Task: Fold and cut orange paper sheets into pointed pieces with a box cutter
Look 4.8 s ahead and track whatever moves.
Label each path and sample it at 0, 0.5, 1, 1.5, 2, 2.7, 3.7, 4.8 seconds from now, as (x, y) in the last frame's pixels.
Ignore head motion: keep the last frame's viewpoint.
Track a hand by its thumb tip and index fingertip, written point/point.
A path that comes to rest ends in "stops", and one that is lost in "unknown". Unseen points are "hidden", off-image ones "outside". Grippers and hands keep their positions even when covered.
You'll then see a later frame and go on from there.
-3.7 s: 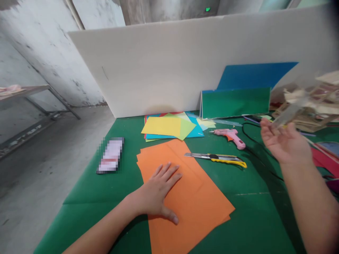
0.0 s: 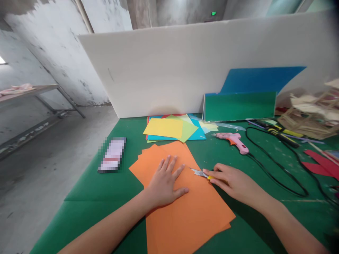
yellow box cutter: (213, 179) (210, 176) (207, 173) (209, 176) (207, 177) (200, 172) (189, 162) (177, 152)
left hand: (189, 190)/(184, 165) (190, 190)/(180, 160) (189, 190)/(180, 160) (174, 165)/(174, 161) (177, 170)/(172, 156) (178, 170)/(170, 153) unknown
right hand: (211, 179)/(202, 172) (209, 177)/(200, 170) (205, 173)/(197, 168) (209, 177)/(199, 171) (207, 177)/(198, 171) (199, 171)/(192, 166) (187, 161)/(181, 156) (174, 152)/(171, 148)

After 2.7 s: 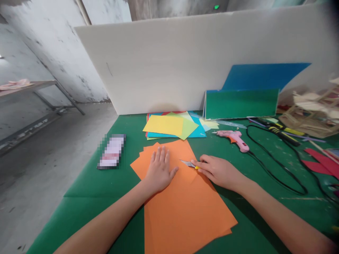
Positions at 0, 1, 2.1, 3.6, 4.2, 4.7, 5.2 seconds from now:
yellow box cutter: (201, 169) (190, 159) (178, 149) (208, 146) stops
orange paper piece: (162, 170) (162, 170) (162, 170) (162, 170) (160, 174) (157, 197) (163, 197)
orange paper sheet: (183, 200) (183, 200) (183, 200) (183, 200) (192, 192) (195, 159) (208, 134)
orange paper sheet: (179, 207) (179, 207) (179, 207) (179, 207) (187, 196) (193, 163) (205, 136)
right hand: (199, 169)/(192, 164) (187, 159)/(181, 153) (174, 149)/(171, 145) (189, 156)/(186, 145) (191, 152)/(192, 143) (213, 136)/(216, 136) (227, 132)/(229, 134)

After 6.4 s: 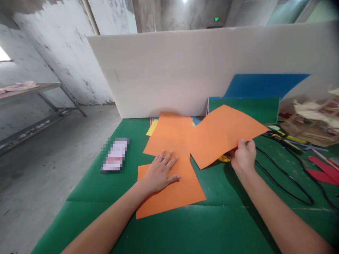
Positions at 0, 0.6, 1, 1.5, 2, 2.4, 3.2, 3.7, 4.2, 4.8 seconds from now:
orange paper piece: (169, 186) (172, 193) (167, 199) stops
orange paper sheet: (225, 135) (215, 141) (200, 173) (185, 173) (182, 172) (178, 167) (182, 171) (178, 173) (185, 153) (183, 176)
left hand: (182, 177)/(178, 159) (178, 197)/(179, 158) (168, 156)/(164, 143) (166, 155)/(162, 146) (162, 155)/(162, 146) (155, 151)/(156, 144) (161, 156)/(157, 142) (161, 155)/(160, 146) (154, 146)/(165, 151) (168, 166)/(170, 165)
right hand: (239, 137)/(240, 138) (233, 138)/(236, 137) (211, 146)/(210, 140) (206, 150)/(203, 147) (205, 151)/(198, 148) (207, 168)/(196, 162) (205, 170)/(194, 160) (202, 167)/(198, 167) (207, 151)/(203, 149) (203, 154)/(200, 145)

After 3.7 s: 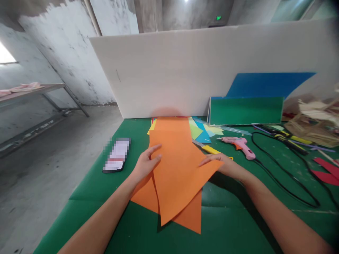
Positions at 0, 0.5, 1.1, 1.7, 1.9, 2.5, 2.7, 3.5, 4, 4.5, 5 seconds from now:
orange paper sheet: (179, 173) (187, 154) (185, 177) (189, 165) (188, 171) (187, 175) (187, 176) (187, 177) stops
left hand: (163, 155)/(162, 146) (155, 146)/(166, 151) (169, 166)/(171, 165) (180, 170)/(175, 156) (172, 164)/(176, 161) (171, 167)/(176, 171) (172, 168)/(177, 171) (175, 172)/(177, 168) (176, 172)/(177, 170) (175, 173)/(176, 169) (173, 170)/(176, 169)
right hand: (203, 168)/(199, 167) (208, 151)/(204, 150) (205, 154)/(201, 145) (194, 169)/(198, 150) (195, 174)/(199, 153) (194, 181)/(197, 157) (195, 181)/(196, 158) (193, 183)/(195, 162) (193, 183)/(196, 161) (192, 183)/(196, 160) (190, 183)/(196, 159)

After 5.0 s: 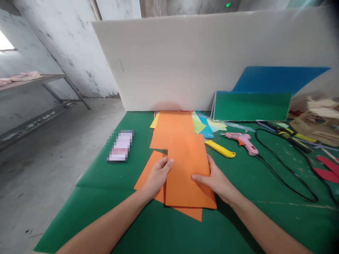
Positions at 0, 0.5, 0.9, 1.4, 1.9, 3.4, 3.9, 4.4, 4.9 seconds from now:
orange paper sheet: (189, 169) (187, 170) (182, 174) (181, 176) (181, 176) (179, 174) stops
left hand: (177, 160)/(180, 160) (172, 159)/(168, 148) (169, 163)/(171, 161) (168, 162)/(172, 161) (167, 162)/(170, 162) (162, 163)/(164, 165) stops
right hand: (194, 174)/(199, 152) (192, 173)/(199, 150) (192, 173)/(186, 158) (187, 180)/(177, 171) (187, 179)/(177, 171) (188, 179)/(180, 171) (193, 182)/(187, 171) (193, 182)/(186, 178) (193, 182)/(185, 179)

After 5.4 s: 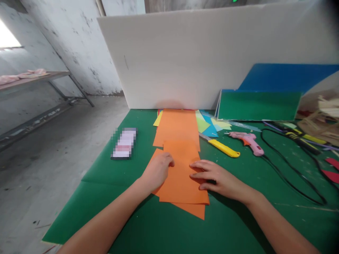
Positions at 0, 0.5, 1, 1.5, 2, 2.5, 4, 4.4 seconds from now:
yellow box cutter: (220, 146) (220, 146) (220, 146) (220, 146) (220, 146) (219, 145) (227, 158) (224, 171)
orange paper sheet: (181, 172) (182, 172) (182, 172) (182, 172) (182, 173) (179, 170) (159, 165) (160, 166)
left hand: (169, 163)/(174, 168) (193, 189)/(177, 169) (192, 188)/(177, 167) (191, 188)/(179, 164) (193, 188)/(191, 166) (195, 198)/(190, 166) (181, 170)/(185, 160) (177, 163)/(183, 160)
right hand: (199, 187)/(190, 180) (202, 199)/(191, 171) (196, 151)/(202, 149) (195, 145)/(202, 143) (199, 173)/(208, 170) (214, 151)/(213, 143) (237, 164)/(222, 153) (241, 173)/(221, 165)

